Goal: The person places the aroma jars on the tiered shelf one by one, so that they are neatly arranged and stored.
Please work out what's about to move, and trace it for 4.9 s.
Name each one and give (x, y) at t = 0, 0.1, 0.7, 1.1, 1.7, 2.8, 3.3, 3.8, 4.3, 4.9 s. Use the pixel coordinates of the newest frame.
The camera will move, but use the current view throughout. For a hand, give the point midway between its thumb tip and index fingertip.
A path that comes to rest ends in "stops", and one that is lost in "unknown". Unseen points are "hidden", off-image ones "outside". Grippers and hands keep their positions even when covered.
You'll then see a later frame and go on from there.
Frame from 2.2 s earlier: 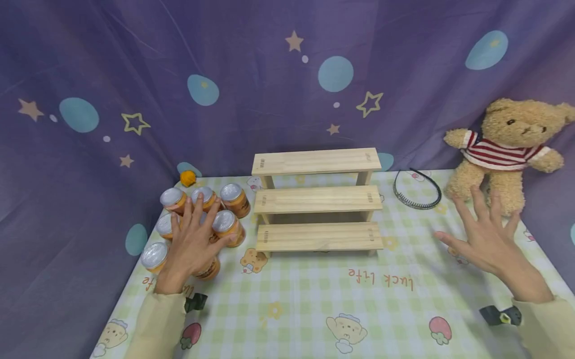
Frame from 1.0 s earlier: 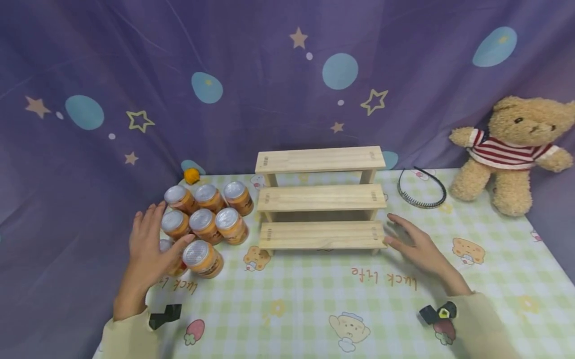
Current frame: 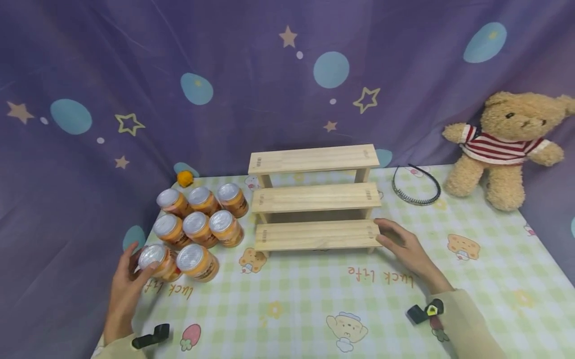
orange aroma jar with silver lid: (160, 262) (160, 262) (160, 262) (159, 263) (151, 260) (148, 230) (176, 211) (200, 195) (226, 180) (252, 162)
left hand: (141, 251) (145, 253) (149, 257) (148, 257) (137, 253) (134, 221) (162, 202) (189, 184) (216, 168) (243, 149)

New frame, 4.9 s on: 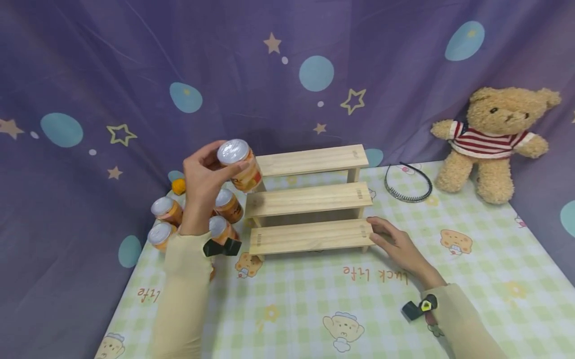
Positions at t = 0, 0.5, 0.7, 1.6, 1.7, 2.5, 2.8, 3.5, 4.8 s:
orange aroma jar with silver lid: (240, 166) (267, 153) (278, 151) (312, 142) (316, 142) (335, 140) stops
left hand: (232, 154) (261, 141) (273, 139) (310, 129) (314, 127) (332, 125) (334, 124) (314, 124) (239, 174)

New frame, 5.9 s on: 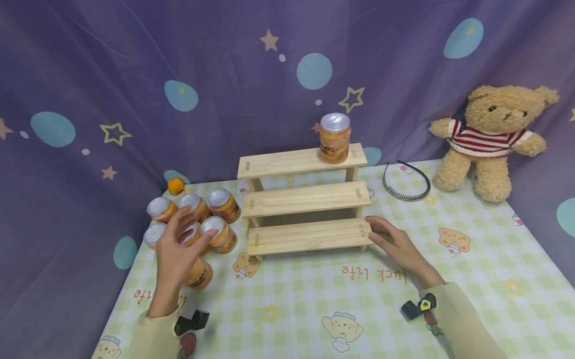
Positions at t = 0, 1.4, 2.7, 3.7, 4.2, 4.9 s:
orange aroma jar with silver lid: (195, 273) (190, 270) (190, 268) (197, 241) (201, 228) (220, 205)
left hand: (196, 218) (179, 261) (178, 263) (184, 236) (188, 220) (208, 199)

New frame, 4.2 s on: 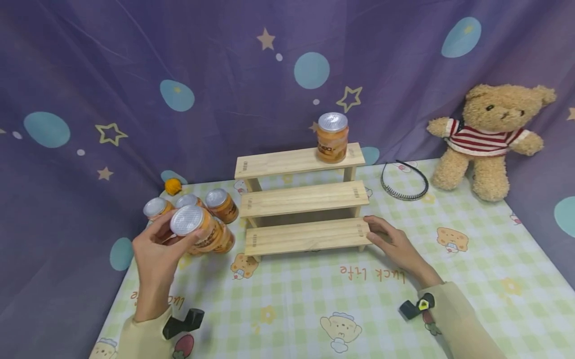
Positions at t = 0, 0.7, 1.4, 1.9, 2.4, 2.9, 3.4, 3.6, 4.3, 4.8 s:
orange aroma jar with silver lid: (197, 229) (216, 206) (240, 182) (254, 167) (266, 158) (276, 150) (286, 147) (289, 146) (293, 144) (292, 143)
left hand: (184, 221) (205, 200) (231, 172) (247, 155) (259, 147) (271, 137) (281, 134) (284, 133) stops

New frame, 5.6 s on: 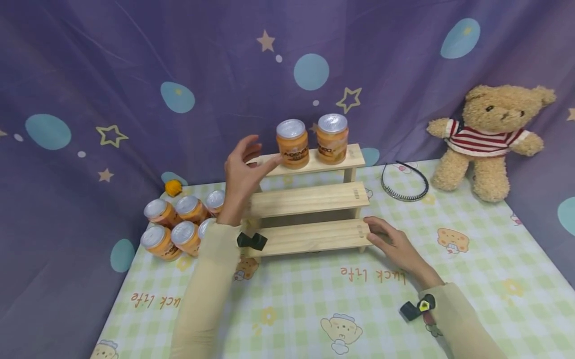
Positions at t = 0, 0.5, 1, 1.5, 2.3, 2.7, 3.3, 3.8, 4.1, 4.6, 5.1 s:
orange aroma jar with silver lid: (160, 242) (160, 242) (160, 242) (160, 242) (160, 242) (161, 240) (160, 241) (157, 243) (149, 239) (142, 223) (160, 205)
left hand: (263, 147) (235, 166) (195, 184) (159, 203) (142, 221) (148, 230) (153, 235) (148, 236) (139, 232) (131, 217) (149, 196)

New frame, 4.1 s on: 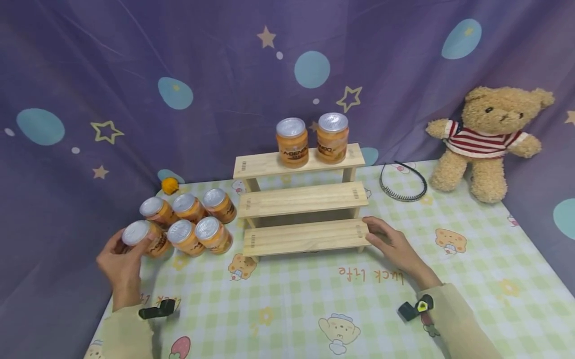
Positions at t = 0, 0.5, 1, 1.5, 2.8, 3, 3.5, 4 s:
orange aroma jar with silver lid: (146, 239) (138, 224) (157, 206) (184, 183) (241, 151) (245, 149) (252, 147) (252, 147)
left hand: (135, 230) (127, 216) (146, 195) (173, 173) (233, 137) (238, 135) (247, 134) (243, 132)

